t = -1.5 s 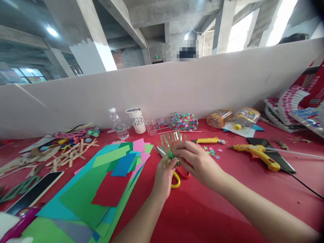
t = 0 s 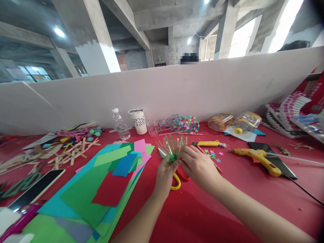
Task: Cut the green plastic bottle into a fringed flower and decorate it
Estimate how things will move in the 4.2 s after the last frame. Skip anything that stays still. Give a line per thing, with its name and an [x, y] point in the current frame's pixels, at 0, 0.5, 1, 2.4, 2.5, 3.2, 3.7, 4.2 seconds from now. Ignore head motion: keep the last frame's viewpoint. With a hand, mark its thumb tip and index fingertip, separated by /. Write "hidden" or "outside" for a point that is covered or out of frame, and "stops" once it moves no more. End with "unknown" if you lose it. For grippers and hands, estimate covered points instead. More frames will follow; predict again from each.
green fringed plastic bottle top: [173, 152] [166, 152] [172, 159] [168, 156] [168, 156] [171, 146] [173, 138] [176, 133]
left hand: [179, 160]/[179, 155] [174, 159]/[171, 153] [175, 164]/[168, 154] [171, 160]/[168, 158] [172, 160]/[169, 158] unknown
right hand: [180, 159]/[181, 164] [191, 158]/[183, 156] [205, 135]/[200, 135] [196, 169]/[190, 168] [196, 168]/[191, 168] [201, 116]/[197, 120] [197, 122]/[193, 125] [203, 115]/[200, 118]

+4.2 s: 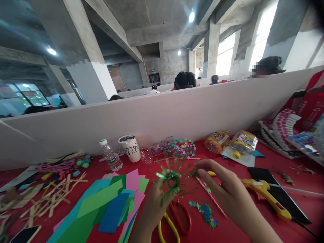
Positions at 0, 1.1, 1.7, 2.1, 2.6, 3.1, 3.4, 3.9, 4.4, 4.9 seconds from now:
green fringed plastic bottle top: [172, 182] [164, 186] [169, 183] [167, 180] [170, 183] [175, 192] [177, 196] [171, 186] [170, 187] [170, 184]
left hand: [176, 187]/[175, 175] [169, 187]/[171, 178] [175, 193]/[175, 184] [173, 189]/[174, 182] [176, 192]/[177, 183] [178, 199]/[181, 190] [182, 201]/[186, 193] [175, 193]/[176, 181] [174, 191]/[176, 181] [173, 189]/[175, 178]
right hand: [200, 171]/[196, 171] [192, 182]/[190, 187] [186, 192]/[182, 180] [186, 187]/[183, 190] [190, 186]/[186, 185] [194, 181]/[192, 186] [193, 179]/[190, 185] [192, 188]/[189, 192] [194, 191]/[189, 190] [191, 185]/[187, 188]

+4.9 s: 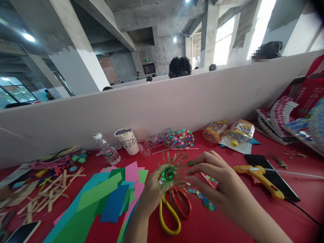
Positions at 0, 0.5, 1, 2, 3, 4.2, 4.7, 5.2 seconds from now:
green fringed plastic bottle top: [169, 174] [170, 175] [171, 179] [192, 171] [180, 173] hidden [172, 173] [177, 176]
left hand: [173, 179]/[174, 168] [175, 180]/[176, 170] [175, 184]/[177, 175] unknown
right hand: [192, 174]/[187, 178] [187, 180]/[184, 183] [192, 180]/[191, 185] [202, 169]/[206, 172] [205, 162]/[207, 170] [202, 165]/[201, 172] [203, 168]/[201, 173] [192, 178]/[190, 187]

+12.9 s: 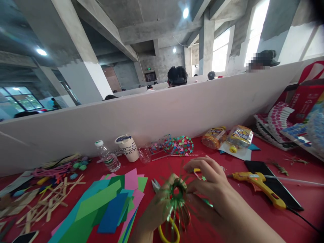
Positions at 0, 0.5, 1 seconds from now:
green fringed plastic bottle top: [177, 192] [173, 186] [171, 186]
left hand: [174, 198]/[177, 178] [182, 188]/[179, 186] [178, 185]/[176, 185]
right hand: [191, 188]/[186, 198] [202, 180]/[194, 180] [201, 178]/[196, 181]

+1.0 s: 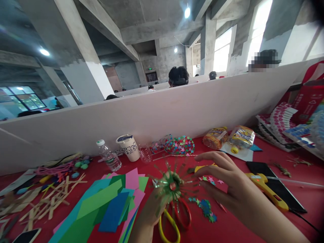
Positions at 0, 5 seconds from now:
left hand: [179, 185]/[178, 185] [179, 193]/[178, 176]
right hand: [203, 179]/[197, 181] [185, 190]/[185, 197]

